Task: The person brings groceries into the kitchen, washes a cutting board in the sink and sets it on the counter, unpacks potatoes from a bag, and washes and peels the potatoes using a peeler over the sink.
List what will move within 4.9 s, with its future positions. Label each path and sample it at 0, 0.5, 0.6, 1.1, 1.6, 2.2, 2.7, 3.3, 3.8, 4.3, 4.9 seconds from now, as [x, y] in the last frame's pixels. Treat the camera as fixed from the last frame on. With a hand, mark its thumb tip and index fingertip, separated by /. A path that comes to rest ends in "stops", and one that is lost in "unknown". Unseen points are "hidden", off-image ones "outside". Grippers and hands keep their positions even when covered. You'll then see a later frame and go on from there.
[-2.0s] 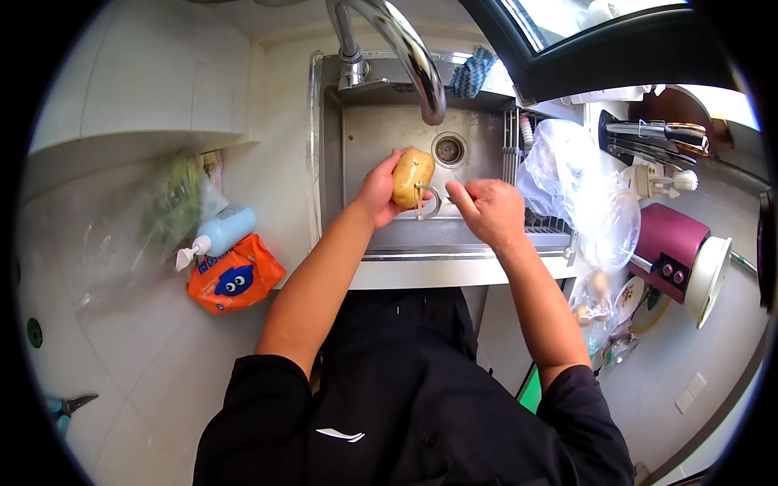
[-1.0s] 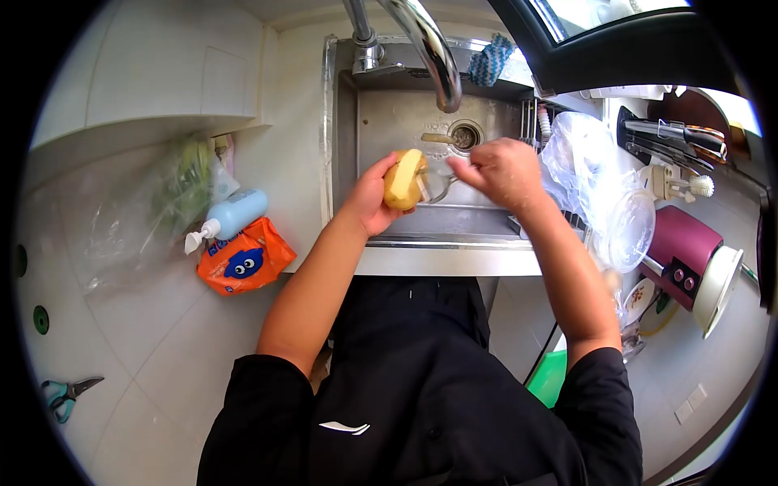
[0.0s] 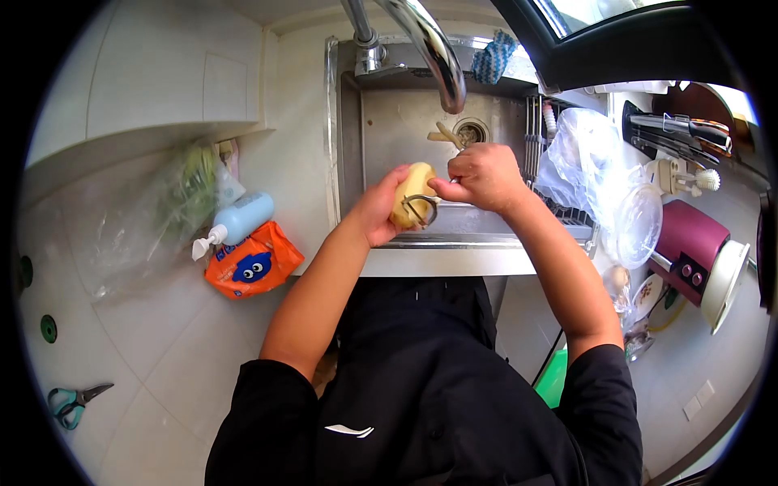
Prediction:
yellow potato: [413, 196] [395, 183] [400, 187] [399, 192] [406, 205] [410, 199] [402, 189] [400, 201] [403, 214] [410, 209] [413, 194]
metal Y-shaped peeler: [425, 207] [435, 183] [414, 203] [458, 161] [463, 154] [423, 197] [421, 197] [460, 175] [457, 175] [433, 189] [432, 187]
left hand: [404, 168]/[426, 174] [379, 157]/[408, 170] [387, 158]/[414, 172] [384, 165]/[418, 177] [396, 173]/[424, 193] [400, 174]/[432, 187] [389, 168]/[419, 177] [387, 179]/[420, 187] [393, 187]/[427, 199] [412, 220]/[423, 192] [421, 219]/[415, 175]
right hand: [433, 185]/[465, 182] [445, 166]/[476, 169] [422, 182]/[456, 182] [471, 150]/[500, 158] [469, 138]/[497, 144] [431, 172]/[459, 170] [433, 176]/[463, 182] [471, 159]/[497, 170] [466, 161]/[490, 166] [453, 160]/[474, 173] [442, 165]/[472, 167]

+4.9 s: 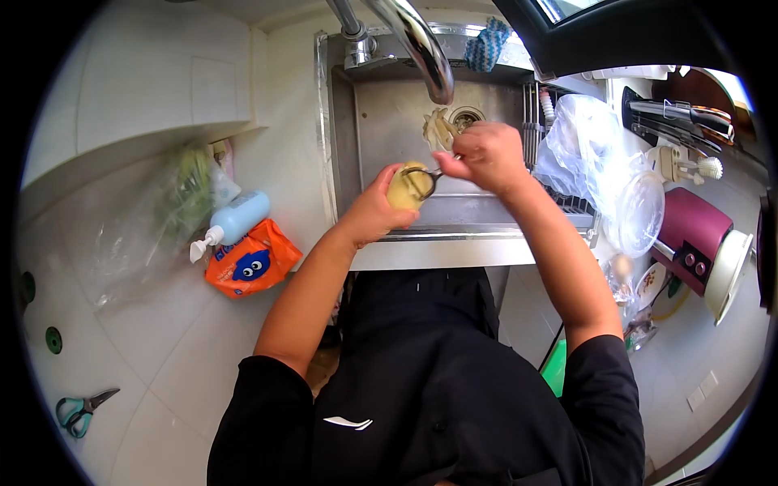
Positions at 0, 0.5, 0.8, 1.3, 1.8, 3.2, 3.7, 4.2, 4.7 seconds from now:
yellow potato: [408, 187] [410, 189] [399, 183] [400, 195] [384, 194] [400, 191] [411, 200] [397, 199] [415, 207]
metal Y-shaped peeler: [427, 180] [426, 180] [454, 161] [469, 163] [471, 169] [414, 204] [430, 213] [456, 188] [425, 212]
left hand: [417, 211]/[410, 167] [416, 213]/[408, 171] [400, 203]/[394, 163] [397, 213]/[395, 172] [399, 214]/[376, 172] [386, 166]/[412, 175] [404, 174]/[417, 166] [388, 169]/[415, 181] [405, 170]/[428, 184]
right hand: [436, 157]/[467, 157] [435, 158]/[463, 162] [468, 142]/[492, 153] [481, 144]/[505, 157] [482, 154]/[505, 167] [430, 180]/[459, 182] [439, 183]/[473, 180] [468, 166]/[492, 174] [435, 182]/[468, 180]

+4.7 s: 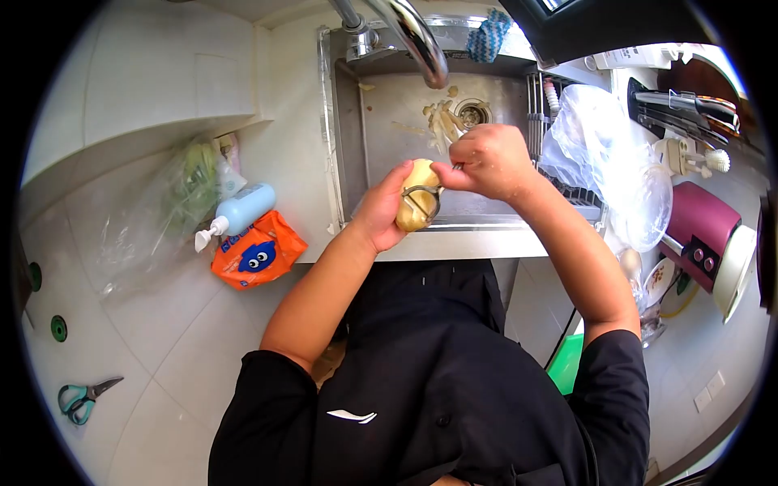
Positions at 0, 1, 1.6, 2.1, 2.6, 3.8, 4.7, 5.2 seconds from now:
yellow potato: [417, 196] [411, 193] [395, 198] [402, 191] [397, 185] [403, 206] [405, 211] [416, 179]
metal Y-shaped peeler: [427, 199] [422, 196] [473, 156] [443, 136] [415, 171] [471, 156] [474, 166] [451, 132]
left hand: [407, 159]/[431, 173] [398, 158]/[429, 176] [373, 165]/[417, 174] [399, 185]/[417, 159] [396, 188]/[401, 156] [392, 176]/[423, 193] [389, 170]/[431, 192] [433, 206]/[421, 159]
right hand: [436, 170]/[469, 168] [432, 164]/[463, 165] [483, 139]/[506, 146] [434, 148]/[459, 151] [429, 152]/[463, 170] [476, 141]/[505, 145] [482, 151]/[509, 160] [438, 161]/[467, 162]

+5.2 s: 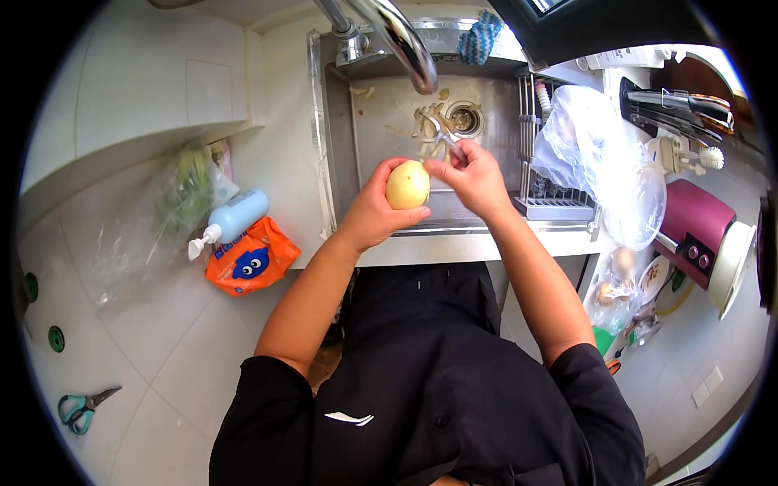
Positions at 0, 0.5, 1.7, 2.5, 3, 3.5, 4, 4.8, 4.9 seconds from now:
yellow potato: [407, 185] [398, 179] [410, 186] [405, 190] [384, 180] [385, 193] [400, 195] [394, 201] [399, 202]
metal Y-shaped peeler: [442, 136] [428, 178] [430, 175] [428, 181] [460, 157] [465, 154] [423, 182] [440, 183] [430, 182]
left hand: [425, 211]/[413, 164] [405, 202]/[395, 159] [402, 203]/[400, 168] [400, 205]/[401, 170] [396, 198]/[378, 161] [397, 223]/[394, 180] [411, 219]/[406, 175] [404, 210]/[397, 177] [413, 216]/[402, 178]
right hand: [430, 166]/[458, 166] [438, 157]/[469, 163] [448, 160]/[476, 175] [446, 158]/[470, 171] [477, 145]/[498, 161] [481, 145]/[499, 161] [440, 159]/[467, 169] [459, 162]/[474, 178] [454, 162]/[478, 180]

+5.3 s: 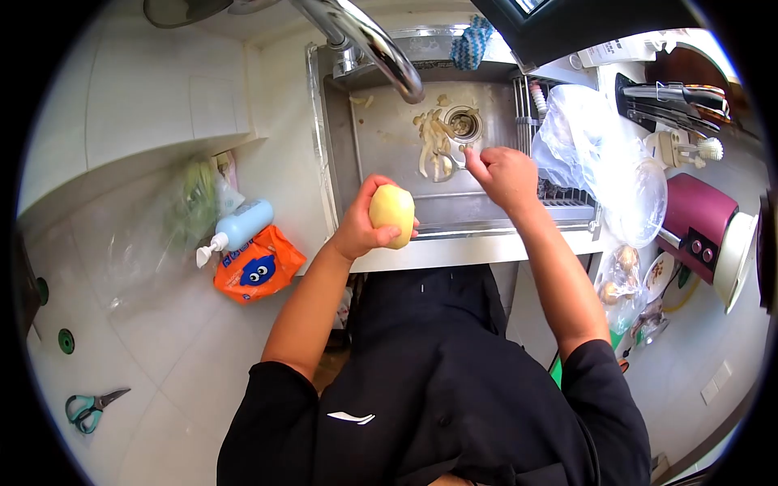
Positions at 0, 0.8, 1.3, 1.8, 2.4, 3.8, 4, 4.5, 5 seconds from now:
yellow potato: [391, 215] [380, 152] [418, 180] [405, 177] [450, 122] [429, 150] [457, 158] [436, 201] [428, 180]
metal Y-shaped peeler: [457, 152] [417, 133] [417, 133] [415, 136] [473, 165] [501, 140] [552, 175] [621, 224] [528, 227]
left hand: [399, 227]/[398, 190] [393, 144]/[375, 129] [418, 163]/[430, 161] [405, 157]/[420, 160] [443, 99]/[442, 102] [447, 148]/[427, 132] [475, 173]/[446, 123] [451, 221]/[433, 150] [444, 189]/[429, 154]
right hand: [464, 159]/[486, 174] [410, 111]/[401, 114] [426, 137]/[414, 139] [427, 119]/[416, 130] [464, 120]/[482, 113] [498, 121]/[525, 88] [549, 169]/[620, 137] [605, 224]/[661, 203] [536, 224]/[580, 204]

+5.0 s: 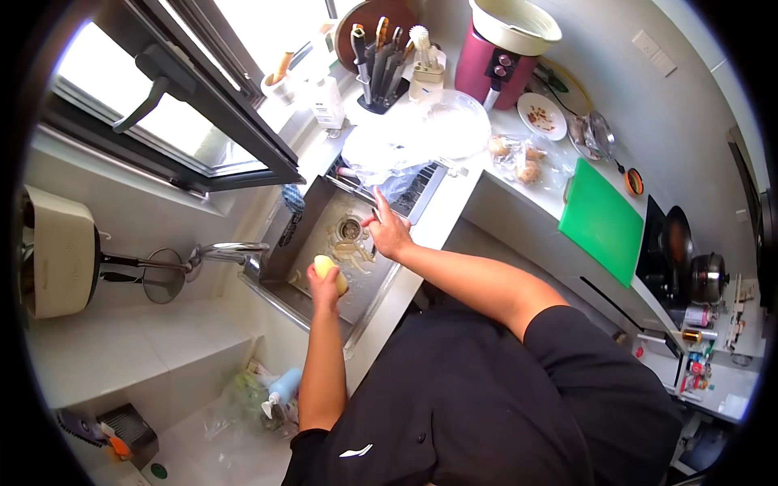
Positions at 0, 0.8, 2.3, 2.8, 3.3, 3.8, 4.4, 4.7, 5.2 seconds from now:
yellow potato: [328, 272] [388, 231] [606, 210] stops
metal Y-shaped peeler: [376, 231] [549, 238] hidden hidden hidden [572, 188] [592, 168] [588, 176] [407, 201]
brown unpeeled potato: [534, 152] [534, 152] [534, 152] [518, 151] [535, 165] [535, 167] [556, 153] [543, 169] [320, 274]
clear plastic bag of potatoes: [526, 160] [526, 160] [520, 160] [518, 158] [524, 155] [522, 156] [537, 149] [529, 149] [529, 149]
left hand: [337, 267]/[320, 262] [400, 226]/[386, 219] [539, 196]/[536, 185] [540, 194]/[541, 171] [543, 185]/[538, 164] [549, 181]/[540, 164] [550, 181]/[542, 164] [559, 147]/[543, 143] [329, 261]/[306, 262]
right hand: [375, 225]/[379, 189] [557, 223]/[568, 209] [564, 169]/[560, 165] [541, 158]/[538, 133] [551, 158]/[549, 139] [549, 163]/[553, 133] [570, 142]/[578, 122] [561, 144]/[553, 135] [392, 186]/[363, 171]

